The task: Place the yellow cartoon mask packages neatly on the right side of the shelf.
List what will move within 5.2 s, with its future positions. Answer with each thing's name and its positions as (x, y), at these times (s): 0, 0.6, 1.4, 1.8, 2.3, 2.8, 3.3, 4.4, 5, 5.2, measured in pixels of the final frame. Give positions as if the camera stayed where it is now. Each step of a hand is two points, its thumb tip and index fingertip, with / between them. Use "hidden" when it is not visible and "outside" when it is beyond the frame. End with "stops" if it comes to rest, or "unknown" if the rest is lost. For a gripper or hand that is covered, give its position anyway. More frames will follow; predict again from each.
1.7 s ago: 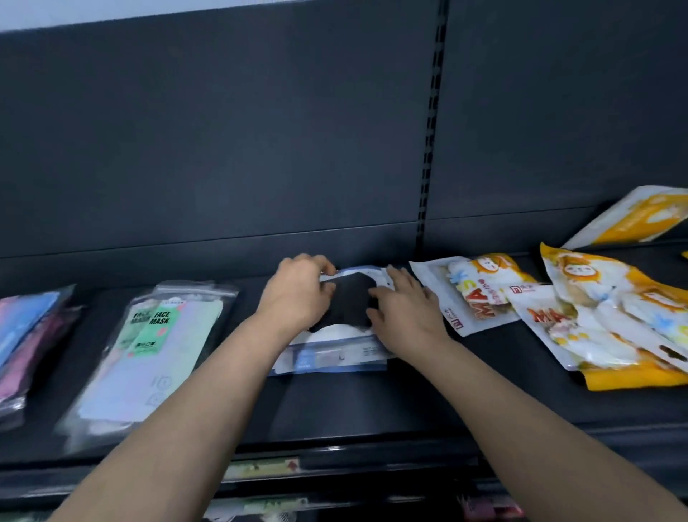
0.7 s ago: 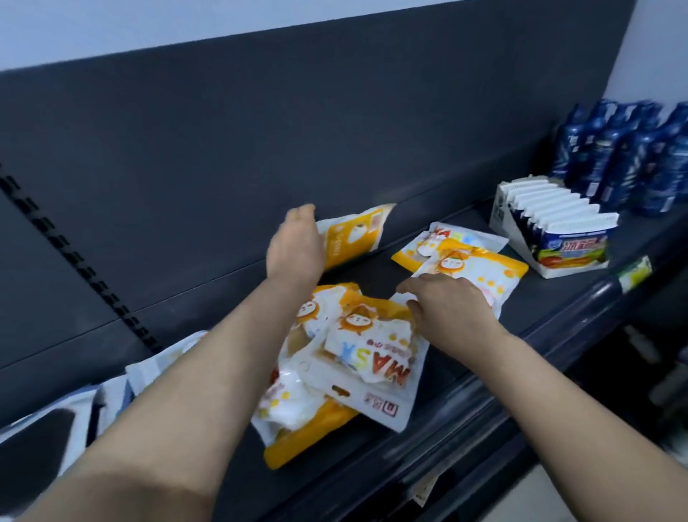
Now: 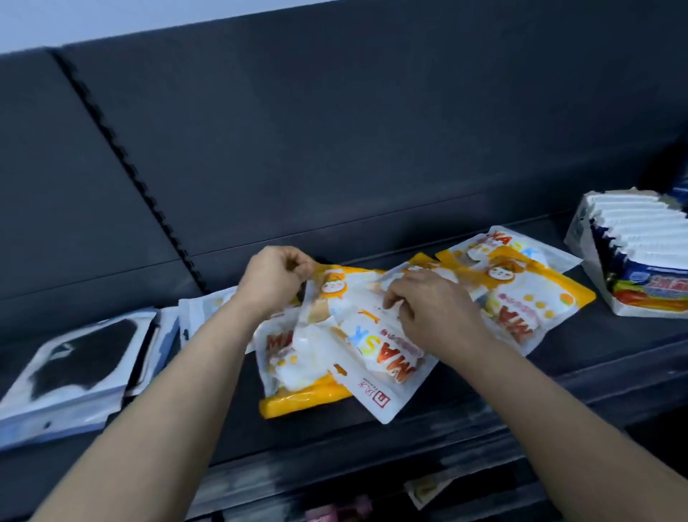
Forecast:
yellow cartoon mask package: (210, 314) (241, 317) (226, 297) stops
yellow cartoon mask package: (296, 371) (331, 340) (350, 325) (343, 323) (275, 350) (227, 379) (212, 329) (206, 350) stops
yellow cartoon mask package: (376, 350) (376, 350) (376, 350) (376, 350) (376, 350) (376, 350) (376, 350) (446, 310) (401, 339) (333, 345)
yellow cartoon mask package: (428, 282) (464, 277) (464, 277) (464, 277) (464, 277) (464, 277) (464, 277) (480, 271) (472, 274) (463, 283)
left hand: (307, 263)/(313, 270) (244, 332)/(239, 306) (301, 306)/(305, 302) (316, 300)/(313, 303) (254, 267)/(239, 242) (229, 322)/(226, 285) (194, 338)/(159, 305) (425, 312)/(401, 312) (371, 287)/(362, 256) (348, 278)/(331, 251)
right hand: (404, 301)/(386, 302) (314, 343)/(329, 317) (368, 327)/(347, 301) (372, 315)/(355, 284) (308, 303)/(312, 304) (252, 333)/(252, 333) (216, 375)/(228, 332) (470, 304)/(453, 285) (447, 287)/(422, 270) (458, 295)/(428, 267)

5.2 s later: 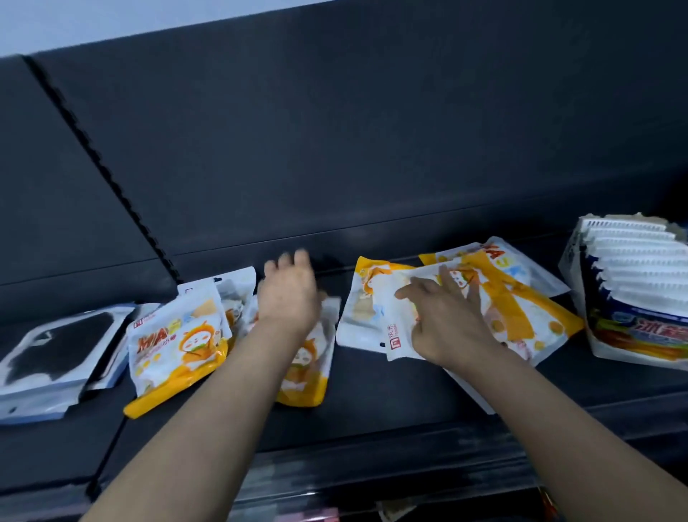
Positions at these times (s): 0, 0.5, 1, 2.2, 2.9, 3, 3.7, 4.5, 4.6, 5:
yellow cartoon mask package: (301, 355) (296, 332) (301, 276) (301, 276) (301, 276) (301, 276) (301, 276) hidden hidden hidden
yellow cartoon mask package: (432, 307) (420, 298) (303, 324) (277, 322) stops
yellow cartoon mask package: (365, 305) (365, 305) (365, 305) (392, 305) (410, 334) (409, 332) (385, 245) (385, 245) (385, 245) hidden
yellow cartoon mask package: (523, 323) (523, 323) (523, 323) (481, 340) (488, 344) (485, 342) (480, 335) (388, 288) stops
yellow cartoon mask package: (505, 264) (505, 264) (505, 264) (505, 264) (505, 264) (505, 264) (505, 264) (494, 270) (493, 269) (500, 283)
left hand: (314, 291)/(301, 262) (303, 331)/(318, 297) (232, 264)/(237, 252) (382, 302)/(411, 276) (416, 328)/(429, 300) (414, 337)/(422, 300) (443, 316)/(421, 286) (400, 315)/(394, 277) (417, 317)/(403, 276) (463, 285)/(467, 270)
right hand: (423, 319)/(398, 286) (411, 330)/(402, 302) (282, 288)/(286, 302) (489, 330)/(458, 296) (511, 328)/(486, 294) (516, 335)/(484, 301) (488, 310)/(493, 304) (493, 303)/(476, 279) (495, 296)/(478, 279) (521, 336)/(497, 314)

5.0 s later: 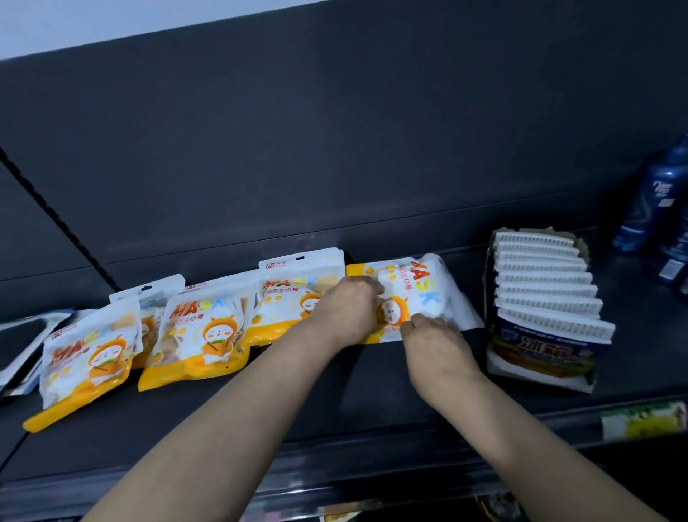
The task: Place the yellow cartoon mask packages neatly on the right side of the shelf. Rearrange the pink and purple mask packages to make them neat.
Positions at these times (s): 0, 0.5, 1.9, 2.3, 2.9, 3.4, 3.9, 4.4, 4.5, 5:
yellow cartoon mask package: (89, 361) (89, 361) (77, 359) (13, 389) outside hidden hidden hidden hidden hidden
yellow cartoon mask package: hidden hidden (145, 343) (125, 340) hidden hidden hidden hidden hidden hidden
yellow cartoon mask package: (201, 334) (201, 334) (202, 315) (182, 328) hidden hidden hidden hidden hidden hidden
yellow cartoon mask package: (411, 296) (411, 332) hidden hidden hidden hidden hidden hidden hidden hidden
left hand: (372, 297)/(383, 281) (418, 303)/(384, 284) (123, 317)/(132, 288) outside/(28, 367) outside outside outside outside outside outside
right hand: (424, 350)/(408, 326) (426, 347)/(427, 311) (150, 329)/(157, 311) (36, 385)/(47, 361) outside outside outside outside outside outside

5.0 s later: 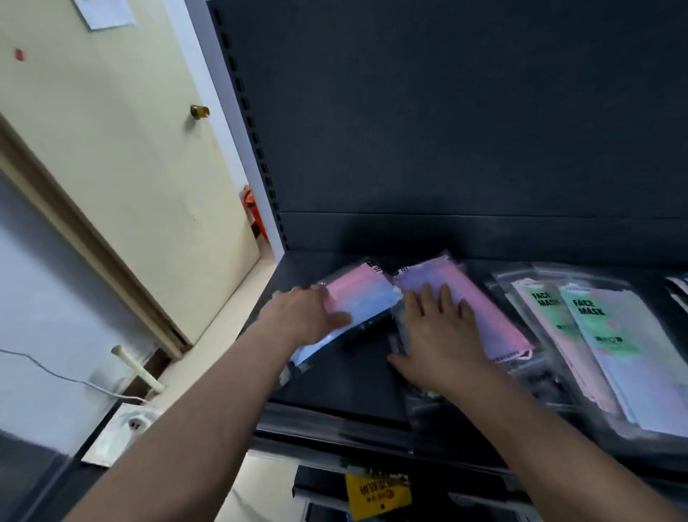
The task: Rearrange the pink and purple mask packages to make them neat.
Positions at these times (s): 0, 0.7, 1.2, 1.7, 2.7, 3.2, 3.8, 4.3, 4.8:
pink and blue mask package: (344, 307) (358, 288) (348, 271) (353, 271) (334, 277) (351, 261) stops
purple and pink mask package: (471, 309) (469, 274) (311, 305) (307, 305) (288, 324) (301, 304) (318, 298) (336, 292) (336, 292)
pink and green mask package: hidden (441, 305) (441, 305) (441, 305) (441, 305) (441, 305) (446, 303) (499, 316) (515, 288)
left hand: (348, 315)/(323, 288) (324, 275)/(329, 254) (299, 278)/(321, 273) (342, 297)/(342, 276) (281, 260)/(300, 255) (326, 269)/(332, 272) (352, 272)/(362, 257) (467, 305)/(474, 278) (469, 271)/(454, 278)
right hand: (388, 347)/(410, 283) (480, 299)/(474, 261) (328, 334)/(327, 304) (341, 338)/(344, 303) (355, 354)/(323, 312) (356, 336)/(325, 305) (416, 306)/(406, 286) (550, 365)/(491, 315) (528, 302)/(522, 287)

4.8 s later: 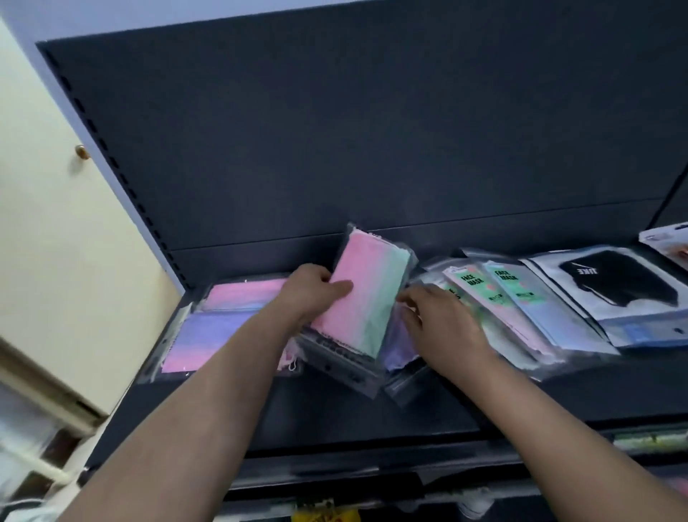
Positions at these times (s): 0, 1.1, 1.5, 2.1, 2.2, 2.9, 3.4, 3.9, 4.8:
pink and green mask package: (360, 296) (162, 405) (147, 387) (112, 391) (112, 391) (112, 391) (112, 391) (112, 391) (131, 360)
purple and pink mask package: (400, 344) (400, 344) (400, 344) (377, 311) (377, 311) (261, 352) (227, 400) (232, 392) (232, 387)
left hand: (353, 283)/(341, 293) (207, 423)/(193, 343) (219, 392)/(205, 329) (332, 321)/(331, 318) (351, 304)/(352, 322) (254, 322)/(282, 294) (227, 365)/(246, 327) (227, 337)/(226, 329) (238, 320)/(248, 315)
right hand: (402, 303)/(398, 291) (229, 413)/(207, 373) (255, 378)/(239, 340) (396, 336)/(399, 324) (390, 337)/(393, 330) (349, 356)/(319, 349) (231, 422)/(251, 344) (240, 409)/(247, 350) (242, 405)/(244, 343)

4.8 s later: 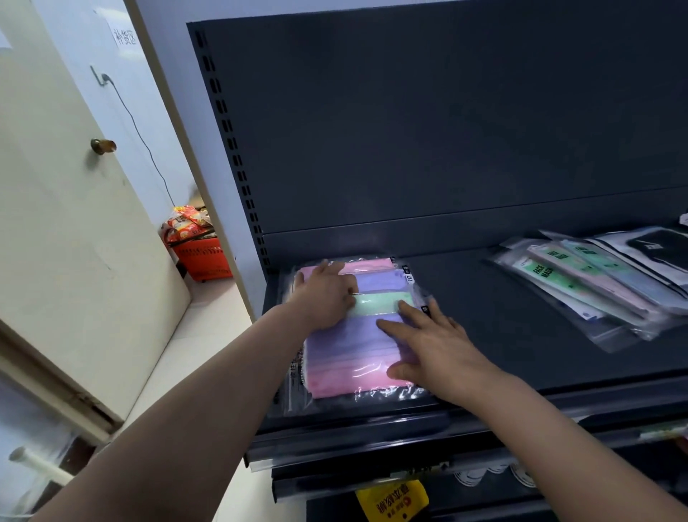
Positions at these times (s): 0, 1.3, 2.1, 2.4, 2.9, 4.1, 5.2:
purple and pink mask package: (376, 282) (376, 282) (376, 282) (376, 282) (376, 282) hidden (340, 291)
pink and green mask package: (374, 305) (399, 321) (497, 287) (454, 284) (440, 219) (412, 283) hidden
purple and pink mask package: (355, 357) (362, 368) (362, 368) (369, 368) stops
left hand: (351, 296)/(353, 292) (367, 286)/(382, 275) (387, 306)/(377, 285) (386, 304)/(378, 286) (337, 223)/(339, 223) (349, 359)/(329, 325) (353, 338)/(359, 294)
right hand: (387, 367)/(376, 313) (469, 311)/(456, 282) (472, 310)/(447, 288) (431, 366)/(418, 319) (404, 266)/(425, 226) (379, 269)/(351, 253) (381, 297)/(360, 276)

